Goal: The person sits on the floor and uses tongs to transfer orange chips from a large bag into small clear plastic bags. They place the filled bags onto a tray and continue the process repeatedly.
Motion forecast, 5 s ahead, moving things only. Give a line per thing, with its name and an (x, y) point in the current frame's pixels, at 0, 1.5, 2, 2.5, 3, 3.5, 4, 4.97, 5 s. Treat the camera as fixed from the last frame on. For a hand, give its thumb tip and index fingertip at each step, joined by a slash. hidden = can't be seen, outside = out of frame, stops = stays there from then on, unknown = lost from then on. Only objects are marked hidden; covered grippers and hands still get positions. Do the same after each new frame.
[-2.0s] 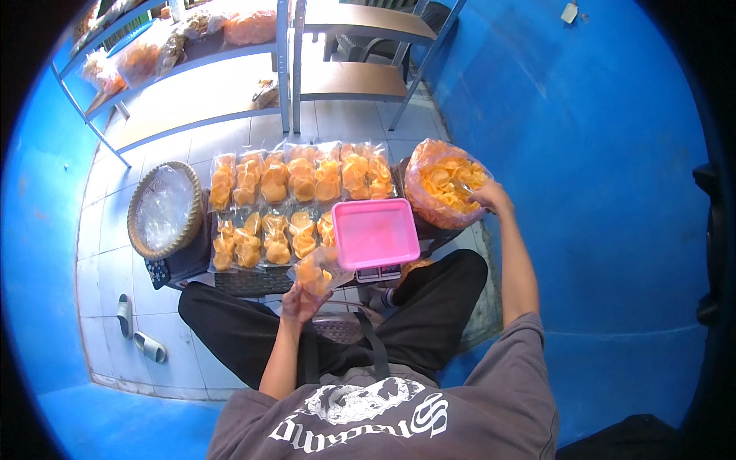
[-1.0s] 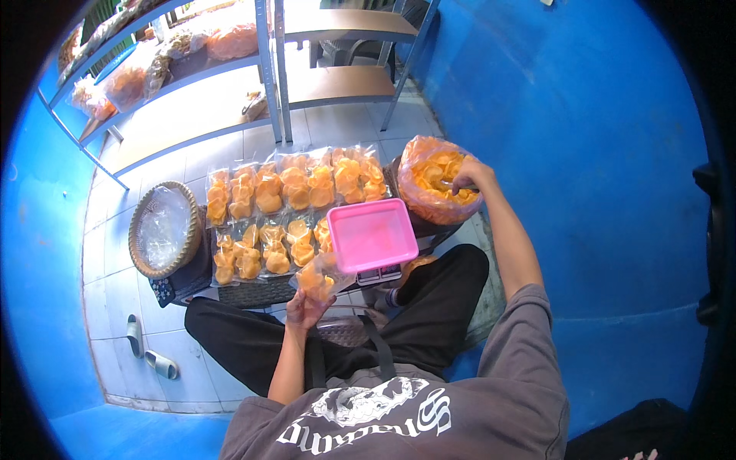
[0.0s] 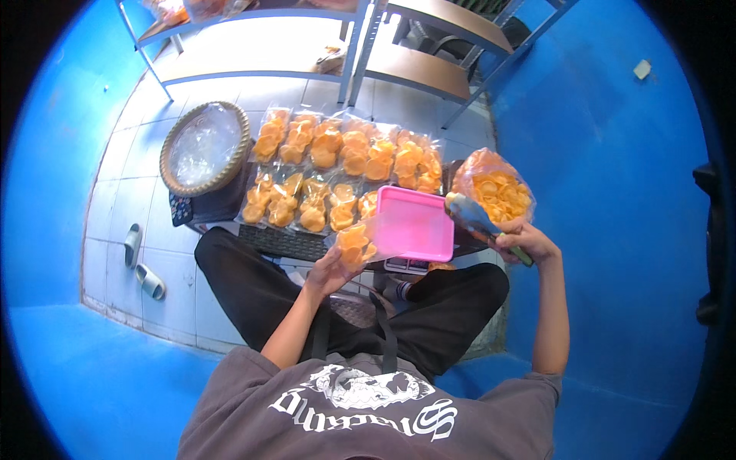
metal tongs with green grips: (485, 227) (510, 203) (521, 212) (453, 248) (441, 264) (453, 254) (457, 231) (468, 249) (468, 248)
small clear bag of chips: (358, 245) (338, 259) (352, 247) (362, 249) (375, 260) (366, 251) (378, 265) (398, 271) (398, 271)
left hand: (336, 246)/(354, 238) (312, 249)/(340, 249) (331, 251)/(349, 240) (340, 256)/(355, 238) (359, 270)/(372, 248) (340, 260)/(359, 244) (359, 271)/(373, 250) (369, 291)/(383, 256) (370, 292)/(385, 256)
right hand: (498, 242)/(486, 238) (510, 218)/(514, 202) (522, 225)/(520, 211) (465, 273)/(461, 245) (451, 282)/(451, 258) (465, 282)/(458, 255) (418, 262)/(432, 247) (436, 272)/(448, 253) (437, 274)/(450, 254)

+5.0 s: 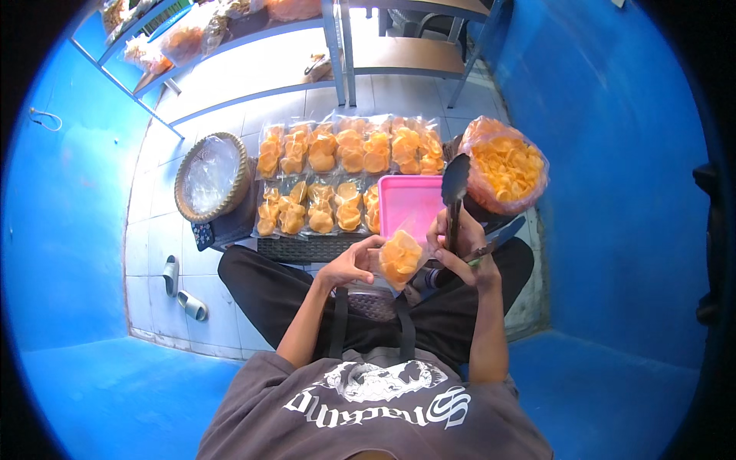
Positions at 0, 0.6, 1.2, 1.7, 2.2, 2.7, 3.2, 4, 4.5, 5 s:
metal tongs with green grips: (462, 222) (528, 231) (529, 240) (528, 238) (525, 236) (523, 235) (520, 231) (523, 230) (522, 232) (516, 224)
small clear bag of chips: (399, 258) (418, 205) (415, 198) (416, 199) (413, 198) (286, 168) (272, 166) (272, 164) stops
left hand: (377, 283)/(391, 245) (417, 221)/(420, 198) (418, 211)/(418, 189) (417, 209)/(417, 191) (414, 208)/(412, 190) (281, 171)/(274, 155) (268, 169)/(267, 156) (266, 168)/(259, 153) (278, 212)/(264, 194) (286, 177)/(260, 161)
right hand: (433, 255)/(443, 232) (506, 237)/(513, 216) (512, 240)/(516, 222) (512, 237)/(516, 220) (510, 236)/(514, 219) (510, 235)/(512, 217) (506, 231)/(508, 214) (508, 232)/(509, 214) (508, 232)/(510, 215) (500, 227)/(502, 209)

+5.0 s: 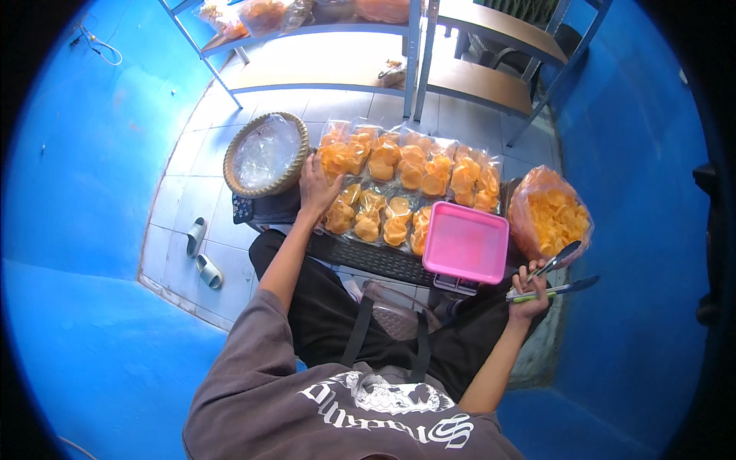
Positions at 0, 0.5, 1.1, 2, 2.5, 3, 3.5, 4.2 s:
small clear bag of chips: (335, 156) (335, 146) (310, 197) (318, 190) stops
left hand: (341, 175)/(319, 152) (352, 141)/(323, 124) (310, 205)/(291, 189) (309, 210)/(304, 200) (306, 209)/(294, 200) (308, 200)/(300, 199) stops

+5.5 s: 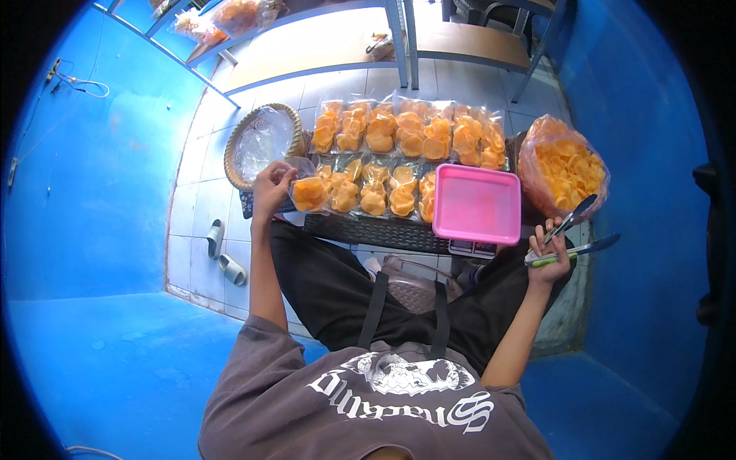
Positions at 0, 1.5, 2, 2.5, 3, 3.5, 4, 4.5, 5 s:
small clear bag of chips: (308, 190) (321, 185) stops
left hand: (294, 170)/(294, 170) (319, 162)/(309, 161) (313, 159)/(305, 164) (325, 169)/(313, 161) (328, 179)/(306, 164) (326, 184)/(297, 168) (331, 207)/(295, 182) (324, 209)/(312, 179) (333, 192)/(314, 168)

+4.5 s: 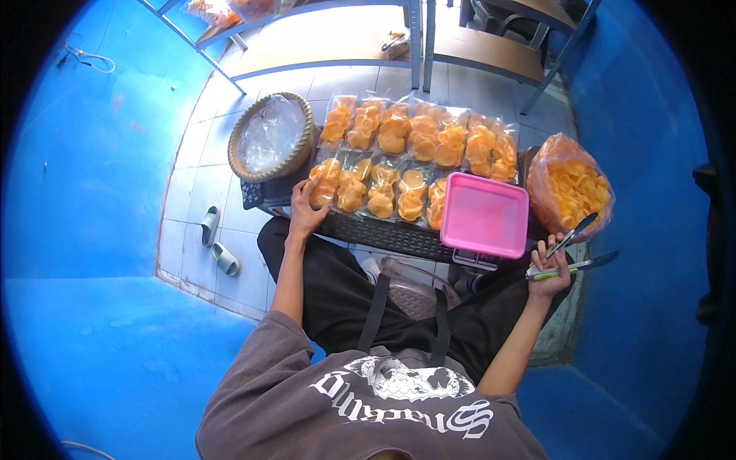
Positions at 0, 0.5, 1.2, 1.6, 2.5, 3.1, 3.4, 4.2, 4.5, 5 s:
small clear bag of chips: (423, 137) (423, 137) (423, 137) (423, 137) (423, 137) (423, 137) (423, 137) (421, 137) (420, 143) (416, 151)
left hand: (328, 206)/(319, 174) (339, 190)/(321, 163) (353, 175)/(340, 157) (348, 166)/(340, 154) (327, 156)/(324, 153) (370, 125)/(369, 116) (414, 101)/(409, 86) (408, 143)/(405, 132) (409, 154)/(414, 138) (409, 151)/(407, 143)

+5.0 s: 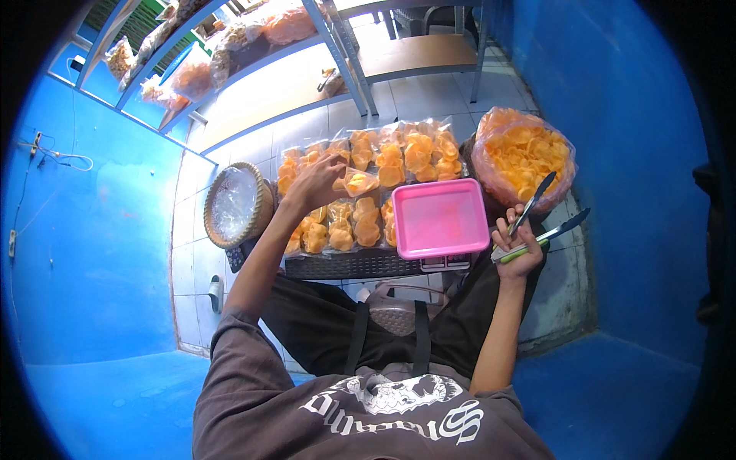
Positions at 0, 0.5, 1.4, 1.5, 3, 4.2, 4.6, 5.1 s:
small clear bag of chips: (358, 181) (314, 174) (286, 221) (286, 220) (355, 162) (365, 162) stops
left hand: (347, 184)/(343, 177) (290, 163)/(295, 145) (272, 227)/(276, 217) (273, 229)/(277, 218) (342, 146)/(347, 140) (294, 214)/(287, 212) (290, 226)/(281, 220) (278, 219)/(276, 213)

